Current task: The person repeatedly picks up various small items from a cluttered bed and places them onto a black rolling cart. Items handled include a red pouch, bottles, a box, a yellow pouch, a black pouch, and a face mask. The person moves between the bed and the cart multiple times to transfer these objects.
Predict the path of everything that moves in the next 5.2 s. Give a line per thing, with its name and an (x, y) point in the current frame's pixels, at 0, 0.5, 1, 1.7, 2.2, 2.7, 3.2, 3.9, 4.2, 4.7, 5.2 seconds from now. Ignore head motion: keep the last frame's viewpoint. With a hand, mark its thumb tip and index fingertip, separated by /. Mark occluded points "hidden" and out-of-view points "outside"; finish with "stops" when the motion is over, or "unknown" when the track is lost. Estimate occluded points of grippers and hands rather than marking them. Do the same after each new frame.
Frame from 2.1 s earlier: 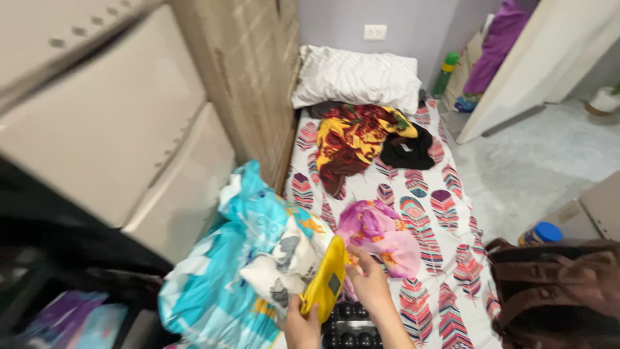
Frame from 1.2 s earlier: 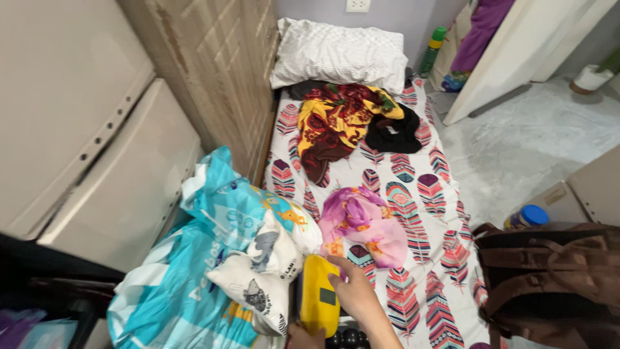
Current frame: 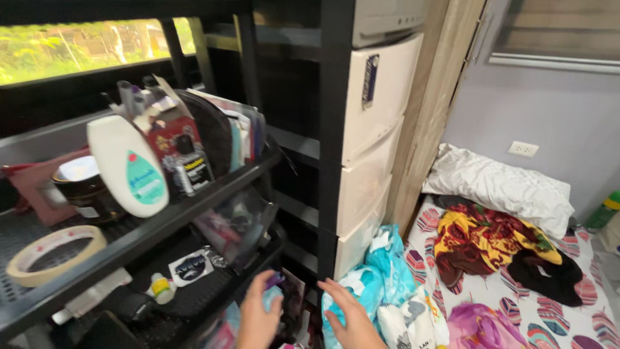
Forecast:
gray mesh zipper pouch: (235, 225) (235, 225) (236, 232) (231, 236) (321, 267) (419, 336) (434, 348) outside outside outside outside
left hand: (280, 296)/(270, 270) (231, 289)/(211, 261) (226, 289)/(201, 261) (222, 288)/(200, 264) (238, 291)/(214, 267) (396, 320)/(385, 309) (444, 337)/(433, 334) outside outside outside outside/(433, 321)
right hand: (326, 315)/(321, 284) (263, 269)/(263, 232) (248, 235)/(269, 212) (252, 202)/(248, 201) (368, 236)/(359, 230) (467, 287)/(456, 276) (499, 344)/(502, 326) outside outside outside outside

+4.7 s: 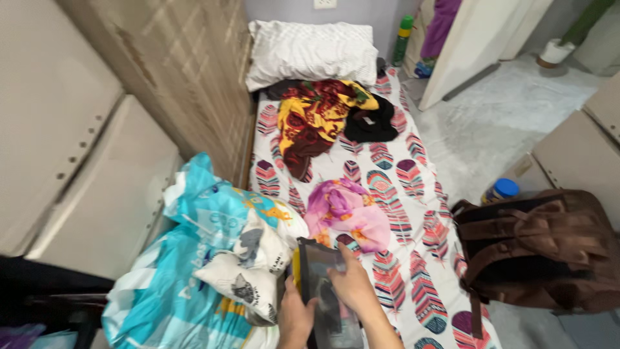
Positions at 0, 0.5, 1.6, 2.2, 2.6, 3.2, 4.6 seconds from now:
gray mesh zipper pouch: (329, 294) (315, 291) hidden hidden hidden hidden (317, 302)
left hand: (314, 299)/(290, 273) (263, 314)/(233, 273) outside outside outside outside outside
right hand: (330, 271)/(341, 243) (308, 294)/(322, 246) outside outside outside outside outside

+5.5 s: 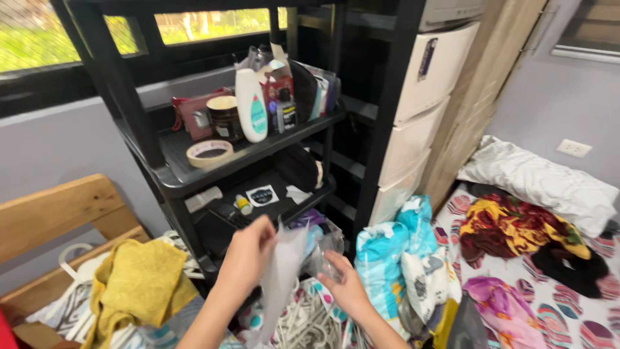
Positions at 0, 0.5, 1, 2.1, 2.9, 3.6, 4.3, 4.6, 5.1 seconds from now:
crinkled clear plastic wrapper: (325, 250) (376, 277) (411, 275) (431, 294) (439, 298) (472, 258) (436, 280) hidden hidden
frosted plastic zip bag: (281, 276) (350, 256) (374, 254) (400, 260) (410, 276) (432, 281) (424, 285) (428, 306) (432, 293)
left hand: (274, 238)/(270, 234) (336, 217)/(332, 215) (353, 229)/(345, 218) (414, 262)/(411, 264) (422, 266)/(421, 271) (426, 262)/(427, 249) (448, 279)/(448, 261) (439, 272)/(439, 261) (422, 278)/(419, 262)
right hand: (320, 275)/(324, 254) (374, 252)/(363, 257) (404, 255)/(399, 255) (419, 276)/(416, 269) (427, 279)/(424, 274) (463, 266)/(474, 252) (433, 281)/(425, 270) (431, 277)/(420, 272) (441, 283)/(449, 274)

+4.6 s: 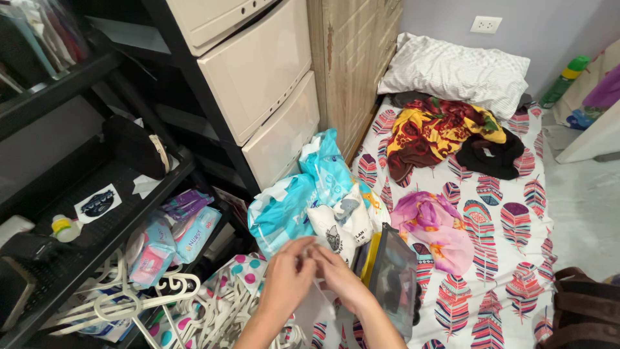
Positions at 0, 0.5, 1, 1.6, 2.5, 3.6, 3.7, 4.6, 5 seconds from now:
frosted plastic zip bag: (312, 296) (316, 276) (333, 291) (327, 295) (302, 307) stops
white and red plastic bag: hidden hidden hidden hidden outside outside outside (50, 325) (113, 345)
left hand: (306, 259)/(310, 240) (295, 266)/(292, 244) (317, 289)/(320, 280) (321, 293)/(319, 291) (184, 323)/(185, 319) outside outside (109, 311)/(88, 301) (183, 317)/(157, 292)
right hand: (315, 255)/(306, 249) (324, 261)/(333, 245) (334, 267)/(324, 265) (336, 257)/(329, 244) (258, 300)/(251, 271) (164, 340)/(150, 326) (156, 342)/(140, 327) (145, 292)/(153, 261) (207, 265)/(214, 248)

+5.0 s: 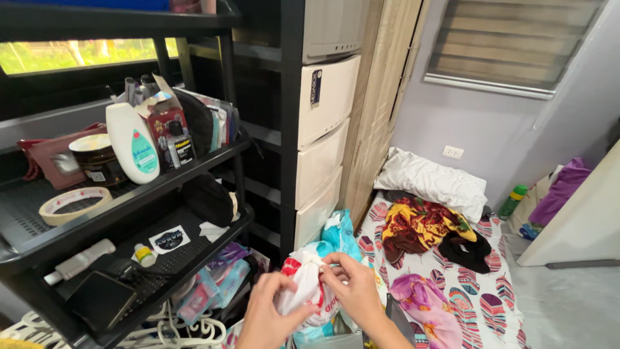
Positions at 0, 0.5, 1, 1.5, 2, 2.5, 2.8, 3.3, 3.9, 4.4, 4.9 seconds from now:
white and red plastic bag: (308, 289) (328, 303) (352, 302) (382, 310) (369, 310) (358, 295) stops
white square sticker with black logo: (169, 239) (169, 239) (169, 239) (169, 239) (169, 239) (169, 239) (169, 239) (180, 244) hidden hidden (189, 243)
left hand: (305, 303)/(291, 285) (306, 263)/(307, 258) (319, 267)/(315, 254) (328, 315)/(327, 297) (307, 304)/(304, 287) (201, 259)/(197, 244) (181, 260)/(168, 245) (177, 257)/(159, 242) (174, 254)/(173, 241) (178, 261)/(176, 248) (174, 260)/(181, 239)
right hand: (323, 270)/(325, 262) (339, 265)/(333, 252) (366, 265)/(362, 260) (396, 293)/(395, 292) (377, 308)/(373, 297) (268, 250)/(263, 244) (208, 237)/(200, 230) (169, 246)/(183, 233) (195, 235)/(188, 235) (159, 249)/(157, 241) (188, 217)/(189, 218)

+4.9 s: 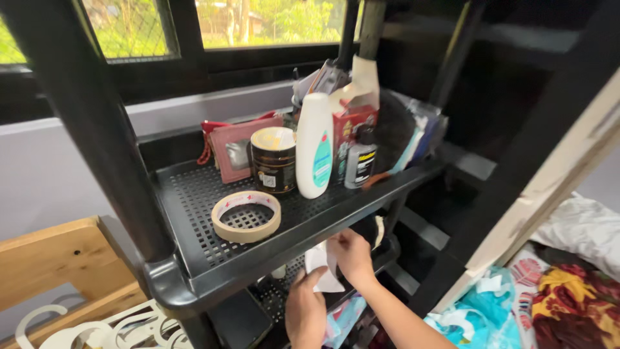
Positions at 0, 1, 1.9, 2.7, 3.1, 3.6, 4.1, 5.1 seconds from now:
white square sticker with black logo: (323, 267) (350, 264) (315, 279) (369, 278) (409, 323) outside outside outside
black pouch with cream zipper: (370, 233) (370, 233) (361, 237) (389, 278) (433, 325) outside outside outside
blue face mask: hidden hidden hidden hidden (488, 340) outside outside outside
left hand: (313, 292)/(323, 267) (356, 292)/(350, 252) (311, 284)/(301, 261) (360, 292)/(358, 281) (416, 344)/(399, 320) outside outside outside
right hand: (332, 239)/(333, 240) (409, 177)/(395, 167) (364, 240)/(382, 235) (398, 347)/(400, 316) outside outside outside outside

